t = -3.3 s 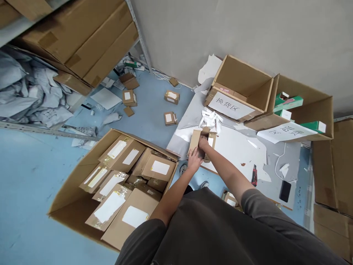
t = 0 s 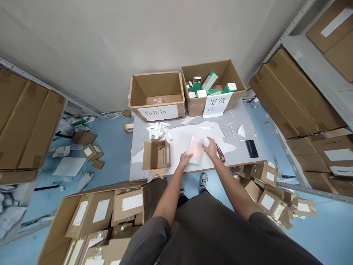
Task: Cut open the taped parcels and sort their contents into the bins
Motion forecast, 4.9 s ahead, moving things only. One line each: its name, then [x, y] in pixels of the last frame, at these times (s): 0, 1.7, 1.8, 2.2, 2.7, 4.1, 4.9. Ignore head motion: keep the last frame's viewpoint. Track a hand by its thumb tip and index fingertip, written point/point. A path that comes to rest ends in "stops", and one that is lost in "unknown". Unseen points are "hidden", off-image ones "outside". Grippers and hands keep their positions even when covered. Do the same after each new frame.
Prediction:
pink illustrated product pack: [195, 150] [192, 152] [192, 152] [191, 152] [193, 153] [185, 134] [186, 133]
translucent white wrapping sheet: [196, 149] [186, 154] stops
left hand: [194, 153]/[193, 153] [177, 158]/[178, 157] [178, 160]/[174, 156] [189, 158]/[187, 155] [193, 153]/[191, 154] [180, 140]/[181, 134] [180, 140]/[181, 130]
right hand: [201, 146]/[204, 138] [200, 152]/[200, 147] [209, 153]/[210, 149] [201, 154]/[201, 152] unknown

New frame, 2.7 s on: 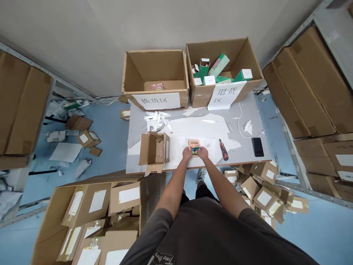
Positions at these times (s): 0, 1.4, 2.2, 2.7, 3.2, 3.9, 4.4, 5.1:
pink illustrated product pack: [194, 147] [189, 126] [190, 124] [188, 125] [166, 103] [160, 88] stops
left hand: [194, 148]/[191, 149] [183, 139]/[184, 130] [183, 140]/[184, 127] [181, 141]/[180, 125] [156, 125]/[149, 103] [152, 87]/[145, 71] [173, 129]/[170, 115] [186, 156]/[187, 150]

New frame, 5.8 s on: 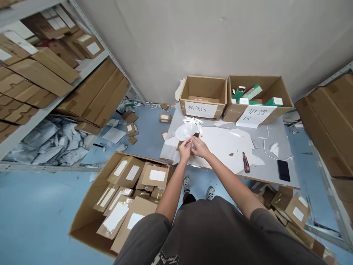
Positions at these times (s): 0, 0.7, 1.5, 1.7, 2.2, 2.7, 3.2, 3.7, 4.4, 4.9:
open small cardboard box: [186, 144] [189, 140] [216, 141] [258, 154] outside hidden hidden hidden hidden hidden
translucent white wrapping sheet: [186, 132] [190, 138] [216, 143] [254, 156] outside hidden hidden hidden hidden hidden
small taped parcel with white label: [115, 216] [115, 216] [115, 216] [115, 216] [115, 216] [115, 216] [115, 216] [115, 216] [112, 211] [172, 158]
left hand: [192, 140]/[192, 137] [182, 158]/[184, 148] [205, 155]/[206, 154] [241, 167]/[243, 165] [343, 242]/[352, 242] [304, 200]/[312, 190] [187, 185]/[180, 174] [122, 235]/[107, 233] [117, 225]/[100, 219] [170, 173]/[161, 159]
right hand: [192, 145]/[189, 137] [186, 150]/[187, 142] [216, 160]/[216, 159] [253, 175]/[253, 174] outside [336, 222]/[344, 215] [213, 166]/[213, 155] [135, 205]/[125, 197] [127, 206]/[116, 193] [183, 162]/[178, 148]

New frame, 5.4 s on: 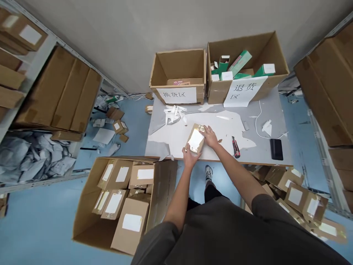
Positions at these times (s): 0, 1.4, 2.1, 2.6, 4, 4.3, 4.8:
small taped parcel with white label: [196, 140] [190, 139] [195, 134] [196, 127] [196, 142] [197, 141] [197, 139]
left hand: [200, 154]/[188, 144] [184, 149]/[186, 136] [193, 129]/[188, 121] [191, 142]/[192, 131] [191, 135]/[191, 130] [192, 135]/[190, 126] [194, 154]/[194, 141]
right hand: [206, 139]/[200, 131] [193, 149]/[195, 138] [201, 128]/[204, 119] [199, 141]/[200, 133] [201, 136]/[201, 130] [202, 133]/[205, 126] [200, 154]/[201, 142]

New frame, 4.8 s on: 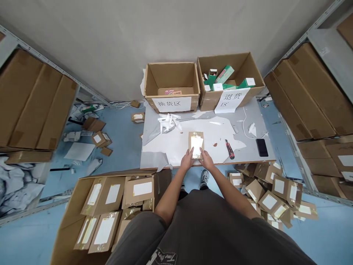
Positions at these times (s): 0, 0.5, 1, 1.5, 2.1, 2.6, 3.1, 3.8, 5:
left hand: [195, 160]/[193, 147] [191, 159]/[186, 149] [193, 157]/[190, 146] unknown
right hand: [200, 159]/[199, 147] [195, 159]/[190, 151] [200, 157]/[199, 147] [192, 163]/[188, 153] [195, 157]/[192, 150] [204, 160]/[204, 149] [193, 159]/[187, 153] [198, 156]/[194, 148] [197, 157]/[192, 151]

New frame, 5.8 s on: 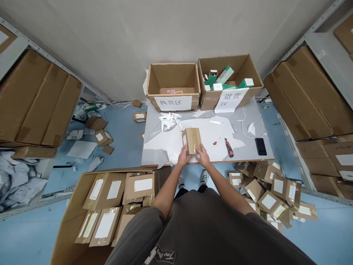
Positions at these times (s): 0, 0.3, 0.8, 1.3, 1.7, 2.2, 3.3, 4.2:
red and black utility knife: [229, 148] [229, 148] [229, 148] [229, 148] [229, 148] [229, 148] [228, 145] [183, 134]
left hand: [192, 155]/[187, 143] [188, 156]/[187, 144] [187, 156]/[184, 145] [193, 153]/[185, 145] [188, 156]/[182, 145] [192, 157]/[184, 147] [192, 156]/[185, 145] [184, 146]/[180, 133]
right hand: [197, 156]/[195, 146] [197, 155]/[195, 146] [196, 155]/[193, 146] [196, 154]/[191, 148] [197, 155]/[197, 145] [193, 159]/[187, 151] [226, 149]/[227, 146] [187, 139]/[186, 133]

